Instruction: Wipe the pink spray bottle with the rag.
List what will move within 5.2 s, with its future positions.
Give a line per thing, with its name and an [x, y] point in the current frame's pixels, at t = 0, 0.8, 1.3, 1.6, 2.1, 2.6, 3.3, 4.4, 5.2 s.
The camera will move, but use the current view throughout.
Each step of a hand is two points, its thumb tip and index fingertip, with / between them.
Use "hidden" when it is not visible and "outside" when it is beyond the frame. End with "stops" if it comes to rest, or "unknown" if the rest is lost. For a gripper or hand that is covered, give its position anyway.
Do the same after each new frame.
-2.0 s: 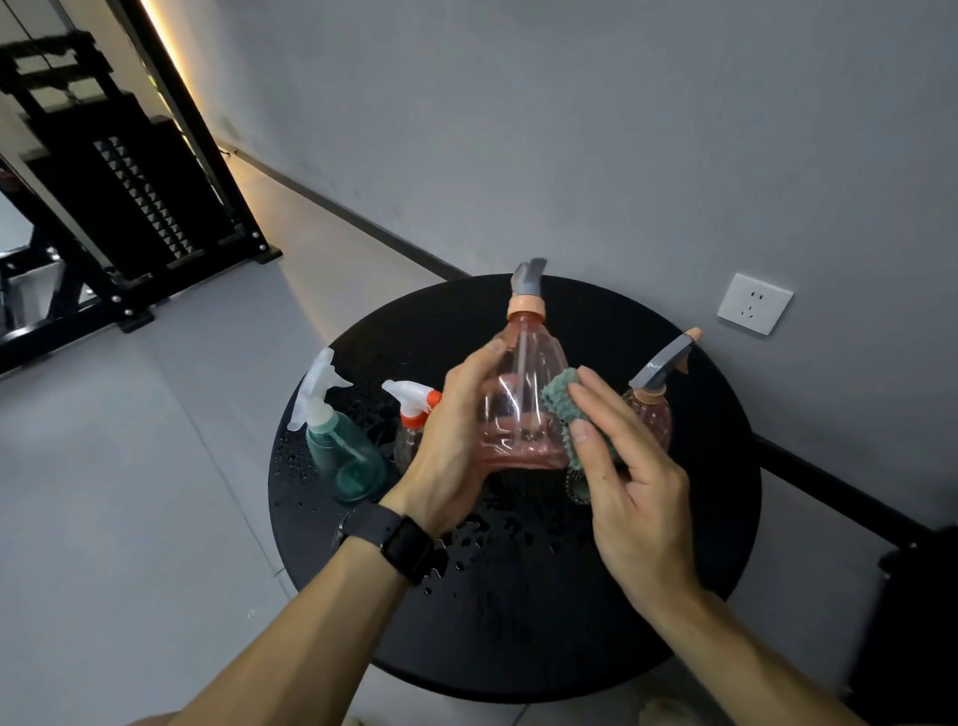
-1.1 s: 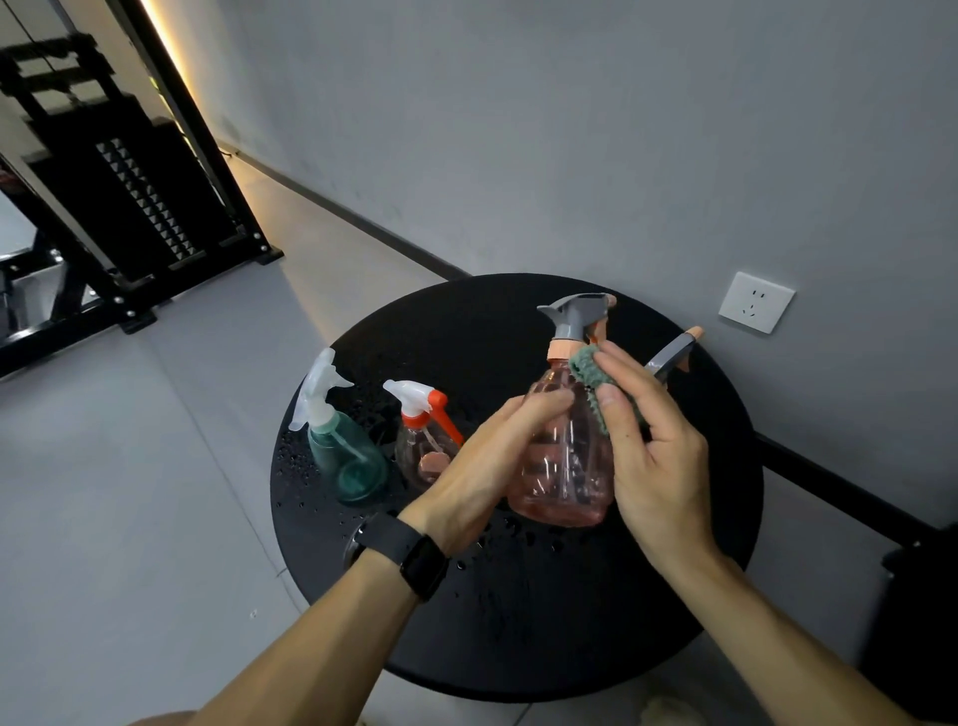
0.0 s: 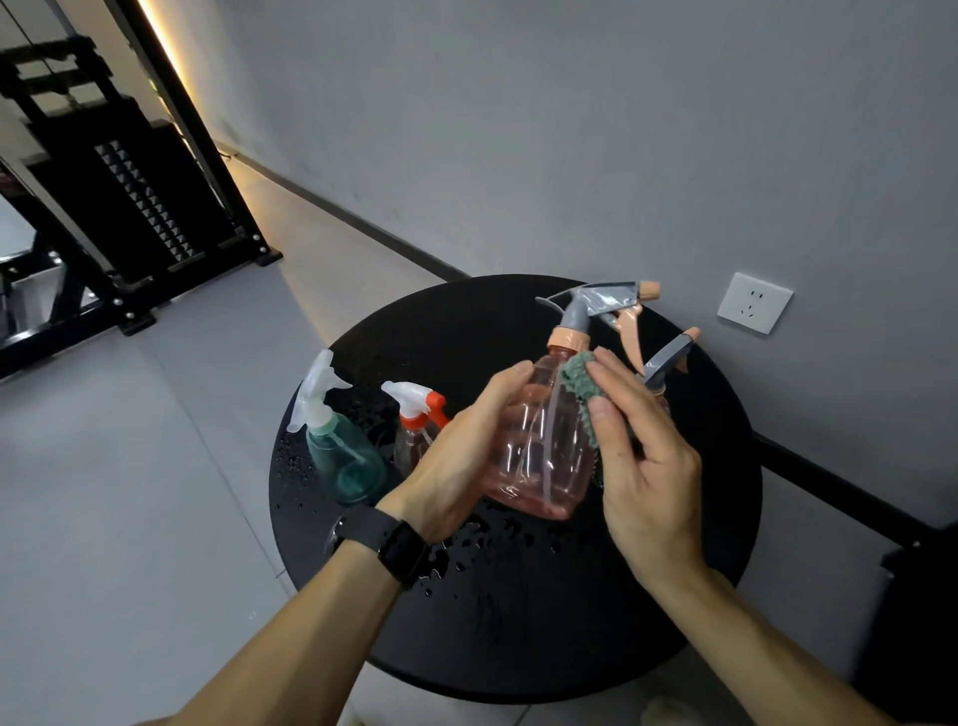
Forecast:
pink spray bottle: [551, 419] [516, 382] [533, 394] [554, 423] [524, 381] [541, 394] [534, 390] [550, 404] [517, 378]
green rag: [581, 382] [550, 411] [561, 400] [582, 379] [566, 397] [572, 393] [569, 390] [589, 377] [583, 396]
left hand: [532, 361]/[566, 396] [530, 355]/[516, 366] [520, 357]/[545, 384] [564, 392]/[571, 415] [536, 349]/[548, 359] [524, 354]/[556, 374] [518, 350]/[549, 365] [560, 380]/[543, 377] [484, 317]/[537, 331]
right hand: [593, 406]/[599, 359] [571, 439]/[573, 388] [576, 430]/[581, 381] [598, 399]/[601, 353] [584, 427]/[585, 377] [590, 423]/[591, 373] [579, 414]/[585, 368] [605, 400]/[608, 351] [599, 418]/[602, 368]

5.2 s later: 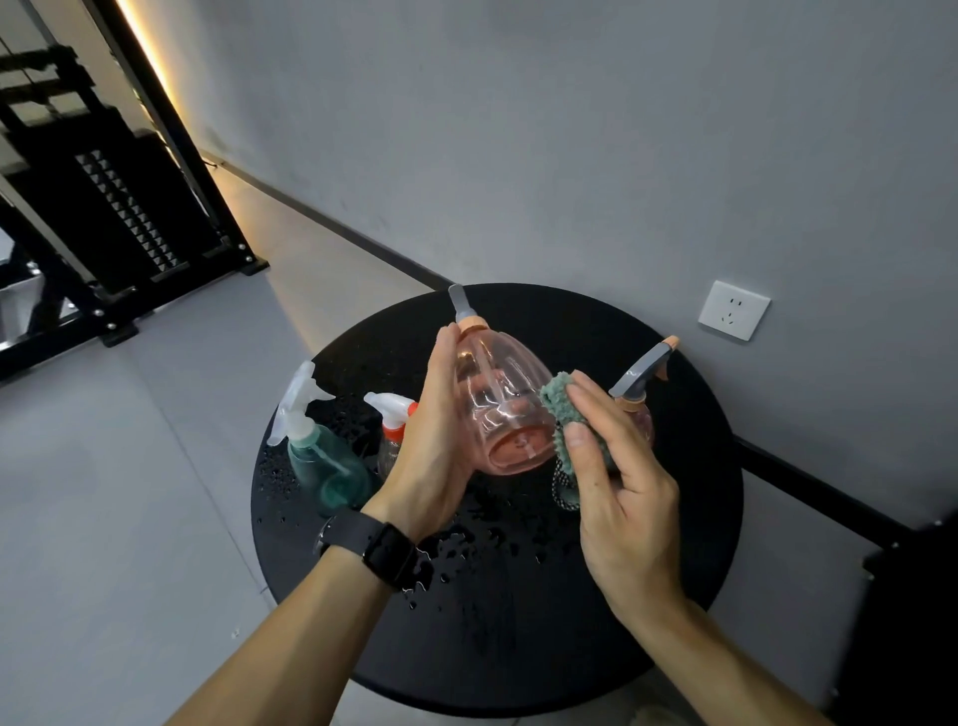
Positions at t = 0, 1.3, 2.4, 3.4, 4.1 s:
pink spray bottle: [495, 389] [509, 384] [500, 424] [549, 503] [505, 471]
green rag: [560, 407] [539, 412] [520, 427] [551, 370] [549, 387]
left hand: [462, 329]/[515, 343] [483, 339]/[552, 365] [501, 361]/[533, 381] [565, 434]/[575, 432] [514, 391]/[531, 400]
right hand: [575, 429]/[578, 379] [549, 447]/[546, 407] [547, 446]/[530, 397] [579, 393]/[571, 351] [572, 413]/[566, 370]

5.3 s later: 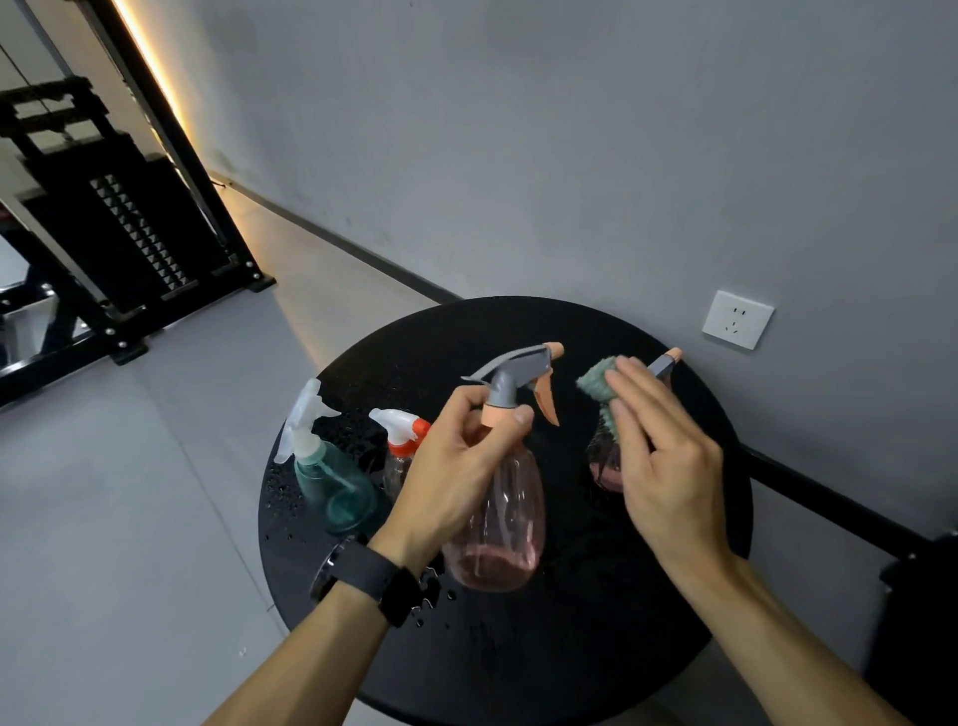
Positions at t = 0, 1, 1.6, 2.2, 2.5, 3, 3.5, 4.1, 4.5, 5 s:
pink spray bottle: [501, 491] [521, 487] [519, 493] [511, 515] [508, 520] [533, 501] [540, 495] [530, 509] [522, 502] [537, 483]
green rag: [600, 383] [574, 400] [592, 372] [590, 396] [602, 383] [569, 404] [540, 412] [544, 381] [551, 400] [594, 391]
left hand: [528, 407]/[520, 403] [556, 449]/[552, 406] [551, 444]/[547, 409] [544, 435]/[543, 432] [559, 444]/[522, 429] [541, 407]/[563, 400] [531, 408]/[552, 397] [529, 409]/[553, 402] [535, 420]/[550, 399] [541, 412]/[513, 349]
right hand: [620, 406]/[618, 369] [597, 411]/[577, 378] [618, 388]/[601, 350] [613, 398]/[592, 372] [623, 386]/[604, 359] [575, 386]/[557, 345] [554, 422]/[535, 384] [569, 398]/[556, 356] [572, 419]/[560, 379] [614, 405]/[602, 369]

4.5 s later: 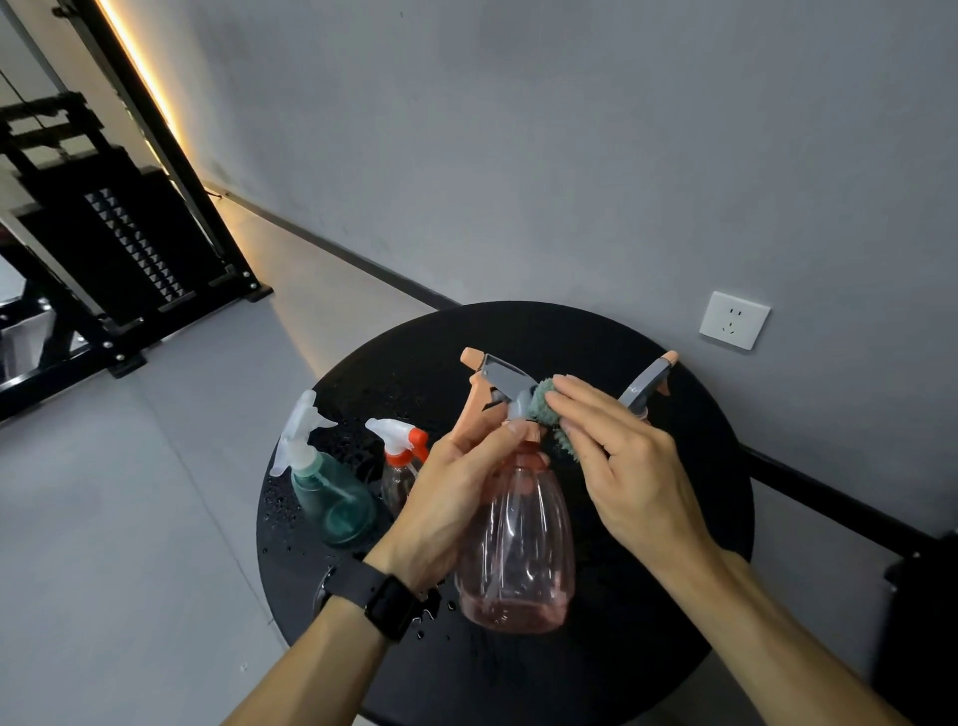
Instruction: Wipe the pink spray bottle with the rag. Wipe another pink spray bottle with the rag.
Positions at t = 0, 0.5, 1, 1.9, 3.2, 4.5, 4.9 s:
pink spray bottle: [518, 512] [533, 493] [537, 473] [513, 475] [491, 487] stops
pink spray bottle: [636, 397] [636, 397] [636, 397] [636, 397] [636, 397] [691, 418] [548, 403]
green rag: [546, 407] [589, 397] [610, 389] [622, 397] [725, 397] [711, 372] [598, 358]
left hand: [530, 428]/[544, 407] [536, 420]/[507, 357] [537, 433]/[524, 400] [503, 440]/[510, 417] [610, 466]/[619, 431] [625, 350]/[630, 356] [501, 313]/[555, 355]
right hand: [568, 425]/[555, 386] [611, 411]/[597, 375] [632, 401]/[620, 368] [645, 408]/[633, 374] [753, 406]/[737, 372] [725, 359]/[717, 326] [612, 370]/[605, 332]

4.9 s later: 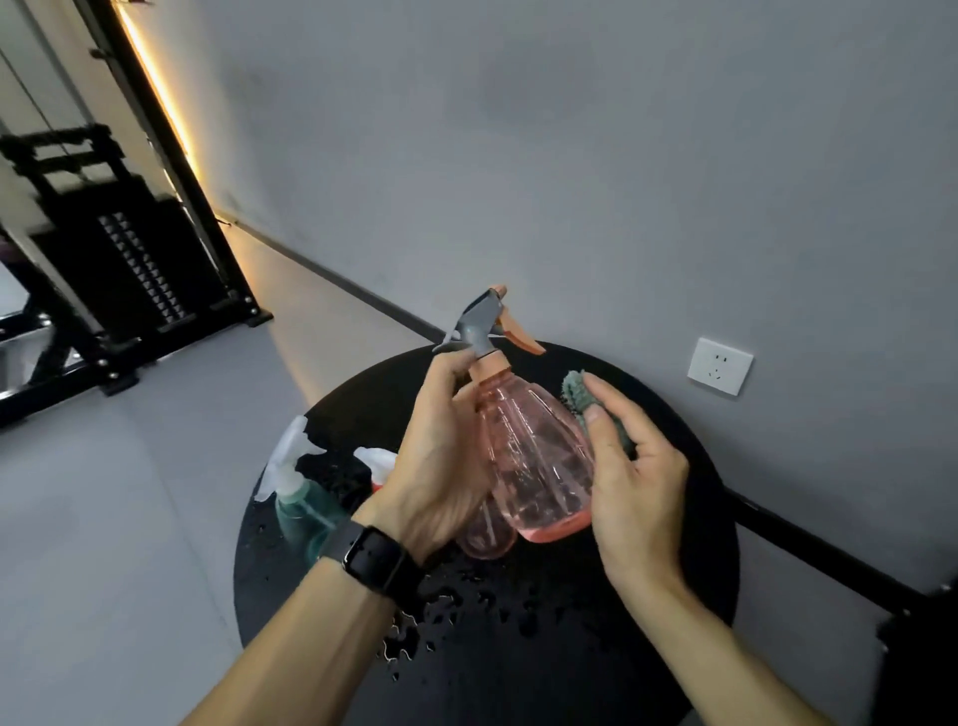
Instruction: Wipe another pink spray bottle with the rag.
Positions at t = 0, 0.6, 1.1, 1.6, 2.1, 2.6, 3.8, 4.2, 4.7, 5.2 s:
pink spray bottle: [524, 437] [452, 438] [434, 462] [431, 423] [444, 461] [454, 468] [488, 479] [469, 433] [503, 456] [474, 445]
green rag: [581, 397] [489, 390] [378, 404] [410, 469] [408, 456] [438, 435] [474, 430] [483, 460] [505, 401] [465, 422]
left hand: [490, 350]/[540, 392] [408, 383]/[469, 400] [402, 407]/[446, 411] [378, 386]/[439, 407] [416, 413]/[468, 430] [401, 406]/[479, 421] [468, 434]/[518, 438] [440, 414]/[505, 413] [464, 421]/[523, 421] [434, 413]/[503, 411]
right hand: [594, 409]/[588, 373] [500, 401]/[496, 367] [406, 409]/[385, 377] [417, 512]/[395, 483] [427, 477]/[403, 449] [459, 463]/[435, 429] [495, 456]/[474, 416] [502, 487]/[485, 440] [522, 412]/[500, 377] [482, 448]/[461, 411]

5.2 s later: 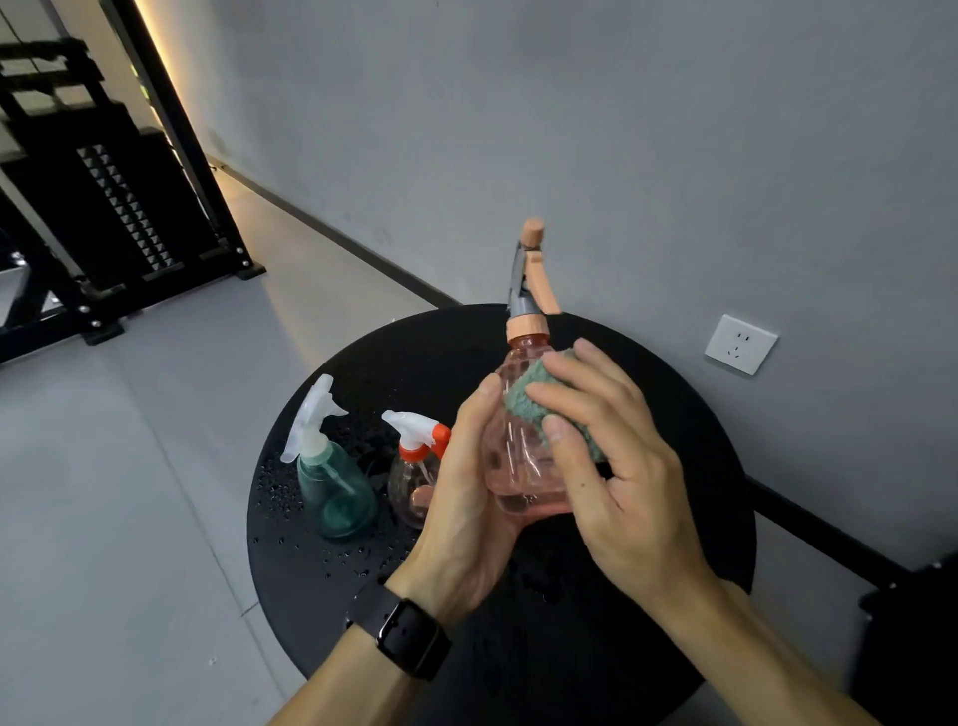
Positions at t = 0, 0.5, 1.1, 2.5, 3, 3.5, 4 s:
pink spray bottle: [528, 413] [534, 413] [519, 416] [481, 388] [511, 404] [496, 408] [474, 383]
green rag: [536, 389] [535, 389] [521, 370] [506, 379] [534, 365] [521, 366] [509, 395]
left hand: [500, 378]/[566, 379] [512, 386]/[569, 382] [529, 399]/[540, 389] [458, 365]/[511, 351] [489, 365]/[544, 374] [490, 382]/[532, 374] [466, 369]/[505, 353]
right hand: [555, 417]/[531, 377] [560, 414]/[535, 373] [542, 383]/[516, 349] [523, 404]/[500, 357] [552, 387]/[530, 343] [533, 384]/[513, 343] [527, 418]/[510, 364]

